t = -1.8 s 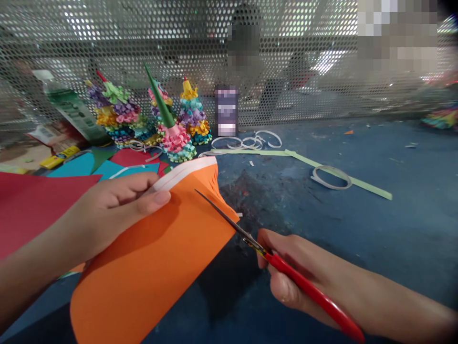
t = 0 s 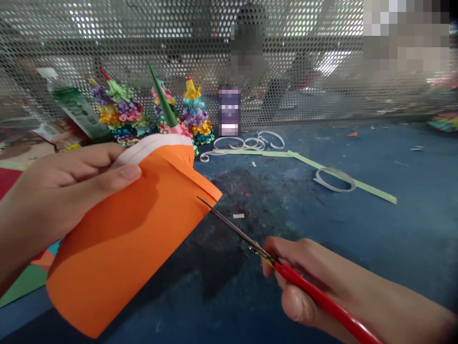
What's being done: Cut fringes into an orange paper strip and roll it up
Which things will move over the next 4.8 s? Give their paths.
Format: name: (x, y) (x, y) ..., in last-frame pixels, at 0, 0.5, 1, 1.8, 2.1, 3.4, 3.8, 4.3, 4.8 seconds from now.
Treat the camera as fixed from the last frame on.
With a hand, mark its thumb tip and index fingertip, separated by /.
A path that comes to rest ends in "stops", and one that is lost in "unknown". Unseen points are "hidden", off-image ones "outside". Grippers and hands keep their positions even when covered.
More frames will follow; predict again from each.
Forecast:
folded orange paper with white tape edge: hidden (143, 236) (141, 236) (147, 251) (143, 250) hidden hidden hidden (135, 239)
red and yellow handled scissors: hidden hidden hidden (266, 268) (263, 272) (274, 262) (273, 268) stops

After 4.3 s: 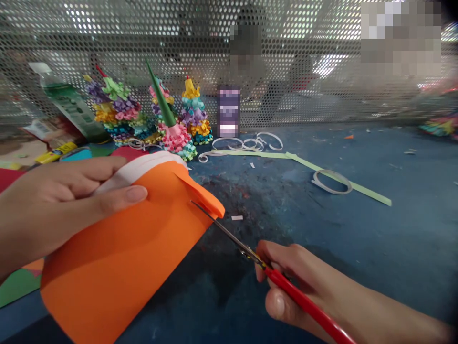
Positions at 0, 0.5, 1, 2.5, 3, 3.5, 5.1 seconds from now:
folded orange paper with white tape edge: hidden (132, 244) hidden (141, 241) (148, 255) (148, 259) hidden
red and yellow handled scissors: (268, 270) (267, 271) (265, 270) (267, 270) (268, 275) (264, 278) (275, 280)
right hand: (255, 308)/(267, 294) (254, 306)/(263, 293) (258, 312)/(261, 292) (258, 268)/(265, 293) (261, 318)/(265, 298) (255, 310)/(264, 310) (278, 332)/(271, 304)

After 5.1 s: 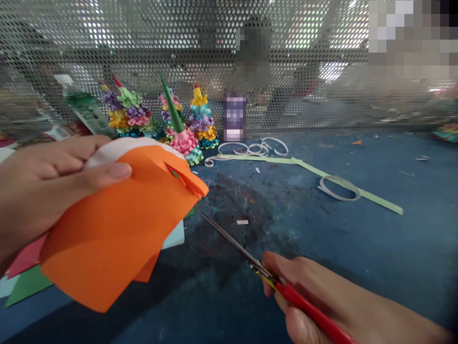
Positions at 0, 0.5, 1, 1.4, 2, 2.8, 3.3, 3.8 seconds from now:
folded orange paper with white tape edge: hidden (144, 241) (134, 228) (144, 246) (148, 254) (154, 263) (155, 260) (157, 261)
red and yellow handled scissors: (279, 285) (273, 284) (275, 282) (272, 281) (267, 282) (264, 282) (263, 284) (262, 287)
right hand: (281, 337)/(274, 311) (273, 334)/(269, 317) (270, 326)/(273, 314) (262, 319)/(272, 312) (258, 327)/(272, 311) (256, 330)/(266, 309) (263, 306)/(270, 324) (250, 334)/(271, 321)

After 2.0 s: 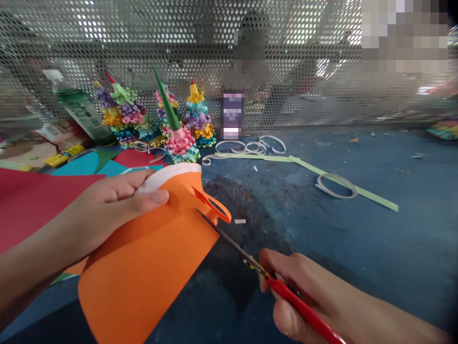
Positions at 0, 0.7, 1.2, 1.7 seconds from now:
folded orange paper with white tape edge: (153, 258) (159, 267) (161, 264) (163, 265)
right hand: (264, 325)/(276, 309) (263, 329)/(269, 306) (267, 305)/(274, 321) (257, 332)/(275, 318)

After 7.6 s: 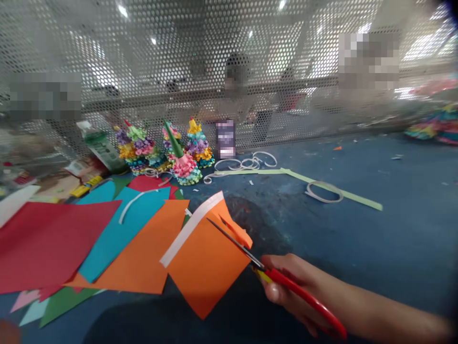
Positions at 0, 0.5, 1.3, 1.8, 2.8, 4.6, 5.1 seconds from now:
folded orange paper with white tape edge: (206, 253) (207, 251) (160, 223) (179, 241) (189, 254) (198, 273) (191, 249)
red and yellow handled scissors: (268, 271) (268, 265) (275, 268) (274, 274) (274, 274) (275, 280) (280, 274)
right hand: (261, 289)/(275, 296) (256, 282)/(270, 289) (279, 301)/(278, 293) (275, 310)/(281, 301) (272, 311)/(280, 296) (260, 298)/(275, 300) (281, 294)/(276, 295)

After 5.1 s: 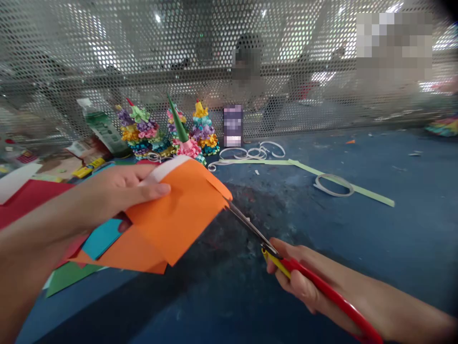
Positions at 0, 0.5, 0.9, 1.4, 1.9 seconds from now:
folded orange paper with white tape edge: (188, 231) (184, 213) (186, 218) (192, 228) (193, 233)
right hand: (284, 284)/(277, 284) (281, 299)/(273, 284) (272, 288)/(269, 282) (271, 304)/(271, 288) (268, 290)/(268, 286)

